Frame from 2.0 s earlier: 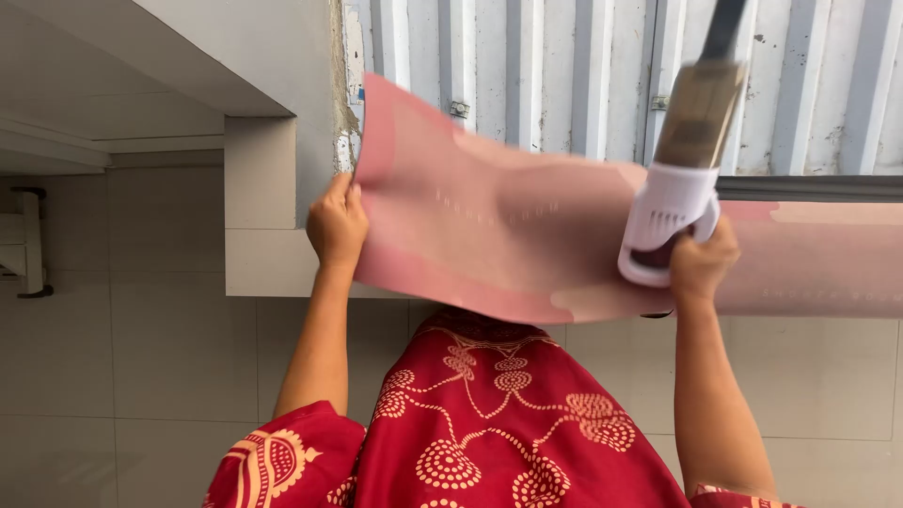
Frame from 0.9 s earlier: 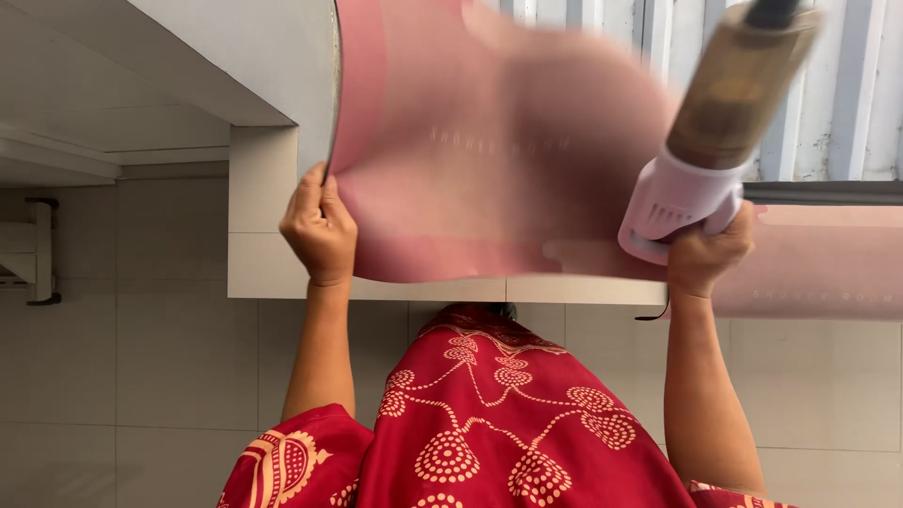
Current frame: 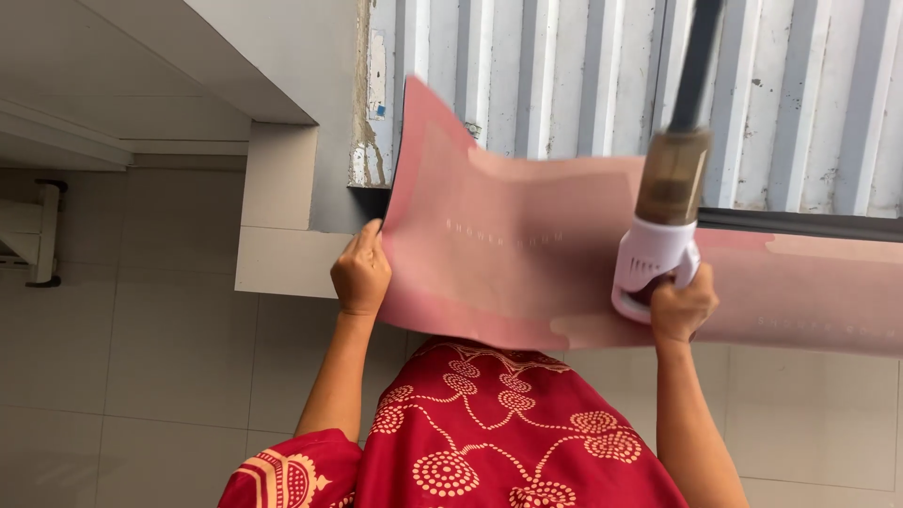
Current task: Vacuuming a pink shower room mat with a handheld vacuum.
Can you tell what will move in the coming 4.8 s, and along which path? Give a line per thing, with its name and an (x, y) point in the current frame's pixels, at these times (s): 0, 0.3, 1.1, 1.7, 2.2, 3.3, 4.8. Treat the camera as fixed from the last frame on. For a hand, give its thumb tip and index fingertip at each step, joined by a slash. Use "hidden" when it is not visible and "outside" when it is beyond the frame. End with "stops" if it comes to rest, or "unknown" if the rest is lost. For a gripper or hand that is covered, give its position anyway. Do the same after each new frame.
pink shower room mat: (511, 243) (532, 202) (519, 297) (520, 303) (519, 297) (535, 269) (519, 280)
white handheld vacuum: (665, 223) (706, 213) (649, 291) (648, 311) (649, 311) (564, 314) (435, 311)
left hand: (378, 234)/(376, 221) (376, 232)/(371, 218) (379, 313)/(367, 304) (380, 326)/(375, 331) (380, 303)/(366, 306) (402, 285)/(390, 270) (383, 291)/(375, 294)
right hand: (673, 273)/(682, 270) (698, 267)/(706, 268) (659, 339)/(670, 337) (654, 356)/(666, 356) (652, 357)/(663, 355) (579, 366)/(597, 338) (461, 364)/(448, 319)

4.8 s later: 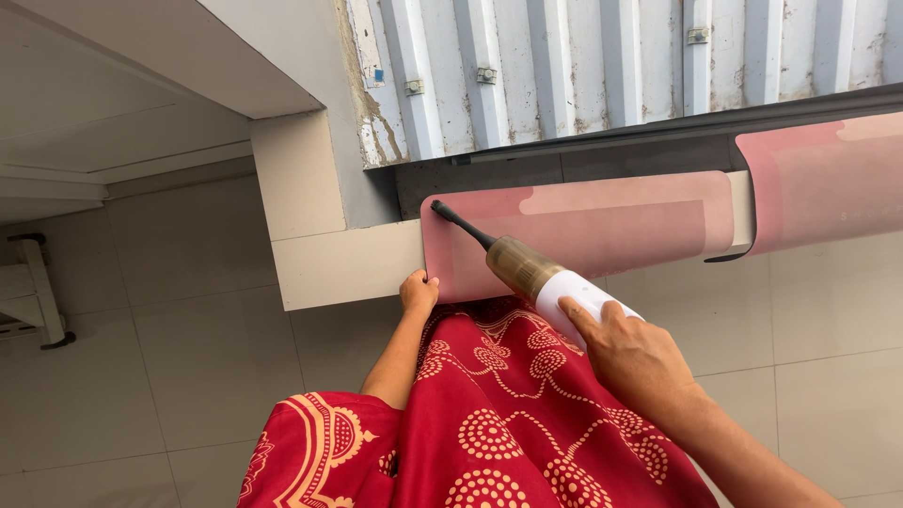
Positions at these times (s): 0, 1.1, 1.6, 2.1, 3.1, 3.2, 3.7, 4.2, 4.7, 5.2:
white handheld vacuum: (547, 286) (555, 282) (596, 291) (627, 306) (720, 329) (726, 330) (770, 329) (790, 339) (728, 347) (756, 338)
right hand: (596, 333)/(565, 291) (599, 331)/(570, 286) (645, 345)/(618, 301) (667, 366)/(652, 322) (761, 389)/(749, 349) (768, 390)/(756, 349) (811, 392)/(803, 346) (818, 406)/(824, 362) (761, 415)/(762, 371) (787, 406)/(790, 362)

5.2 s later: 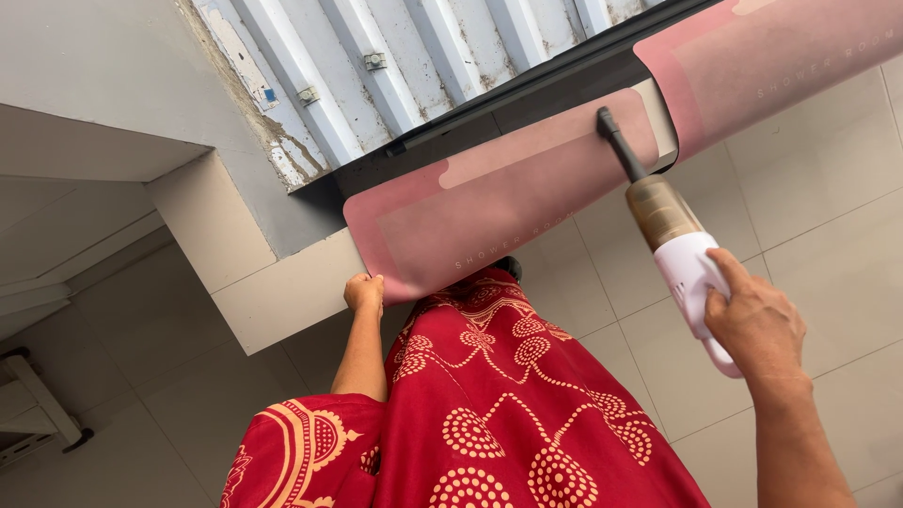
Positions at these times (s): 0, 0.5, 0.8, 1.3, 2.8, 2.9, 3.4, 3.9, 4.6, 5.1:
white handheld vacuum: (676, 241) (678, 243) (637, 271) (569, 296) (480, 313) (487, 309) (562, 299) (644, 302) (704, 296) (701, 245)
left hand: (380, 277)/(375, 288) (381, 277)/(375, 288) (381, 276)/(376, 288) (381, 280)/(377, 289) (384, 275)/(378, 282) (382, 274)/(375, 278) (372, 263)/(366, 265) (372, 262)/(369, 269) stops
right hand: (719, 299)/(713, 255) (712, 303)/(713, 258) (675, 328)/(675, 283) (614, 353)/(605, 311) (526, 352)/(508, 321) (534, 351)/(516, 318) (613, 351)/(598, 311) (690, 357)/(686, 315) (742, 352)/(745, 315) (736, 304)/(746, 277)

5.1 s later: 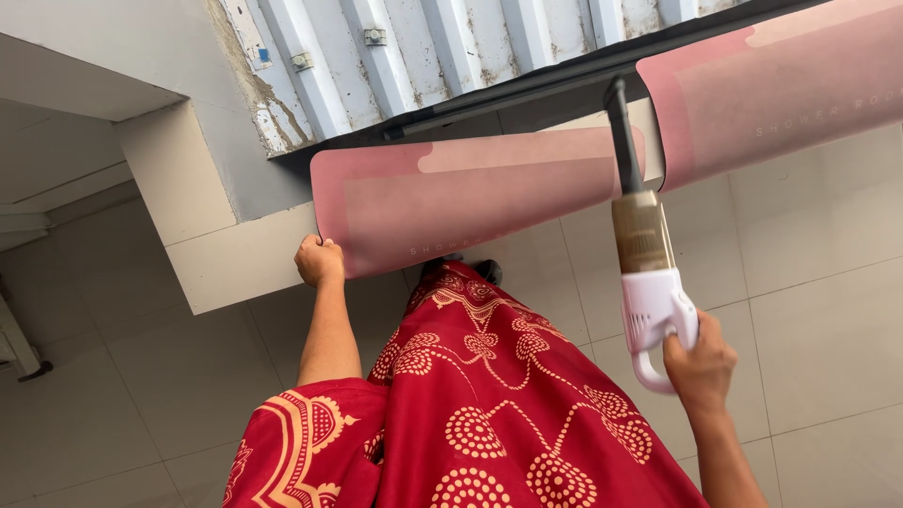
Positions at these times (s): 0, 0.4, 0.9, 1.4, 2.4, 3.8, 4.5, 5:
pink shower room mat: (476, 196) (482, 200) (485, 190) (485, 178) (482, 159) (460, 173) stops
white handheld vacuum: (649, 271) (645, 162) (623, 132) (622, 100) (603, 56) (431, 241) (405, 241) (413, 238)
left hand: (329, 242)/(326, 250) (337, 244)/(331, 250) (342, 241)/(336, 247) (342, 239)/(336, 246) (358, 242)/(328, 232) (367, 273)/(351, 246) (372, 269)/(367, 234) (378, 269)/(372, 225)
right hand: (673, 336)/(687, 309) (660, 211)/(671, 209) (637, 179)/(643, 163) (637, 147)/(643, 139) (622, 104)/(630, 97) (498, 267)/(460, 240) (458, 269)/(427, 243) (463, 273)/(433, 238)

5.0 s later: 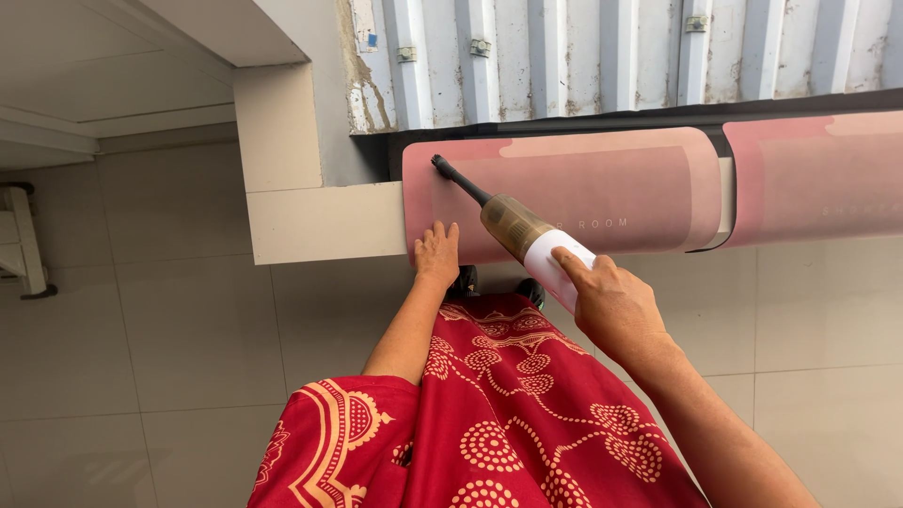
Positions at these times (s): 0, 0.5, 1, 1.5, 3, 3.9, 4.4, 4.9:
white handheld vacuum: (538, 246) (574, 259) (587, 238) (625, 238) (766, 267) (850, 295) (811, 308) (725, 307)
left hand: (445, 267)/(452, 223) (458, 252)/(466, 223) (465, 256)/(473, 220) (471, 255)/(474, 220) (529, 255)/(542, 218) (542, 259)/(550, 220) (536, 257)/(542, 222) (501, 259)/(505, 225)
right hand: (581, 292)/(559, 251) (617, 313)/(597, 269) (617, 289)/(592, 251) (658, 288)/(625, 248) (807, 325)/(783, 287) (888, 362)/(865, 309) (851, 375)/(833, 324) (765, 369)/(748, 325)

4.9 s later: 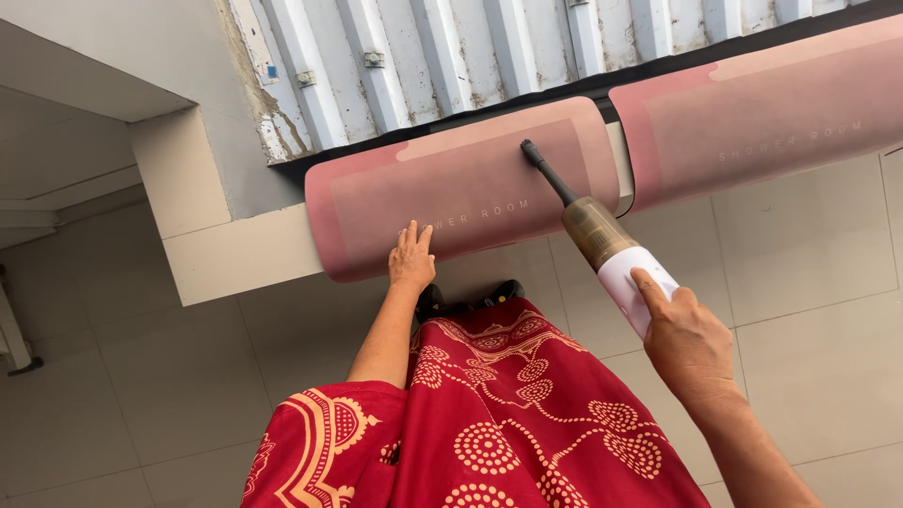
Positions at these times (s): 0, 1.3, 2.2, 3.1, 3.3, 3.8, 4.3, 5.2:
white handheld vacuum: (615, 258) (471, 294) (413, 296) (421, 310) (437, 309) (477, 310) (515, 309) (572, 306)
left hand: (431, 258)/(427, 225) (372, 277)/(365, 246) (361, 284)/(355, 256) (362, 285)/(354, 257) (369, 283)/(362, 254) (394, 277)/(389, 245) (416, 268)/(413, 236) (465, 252)/(466, 218)
right hand: (662, 312)/(638, 272) (521, 352)/(496, 307) (468, 341)/(436, 304) (478, 356)/(449, 315) (492, 360)/(464, 316) (529, 366)/(505, 320) (563, 370)/(543, 323) (617, 374)/(604, 326)

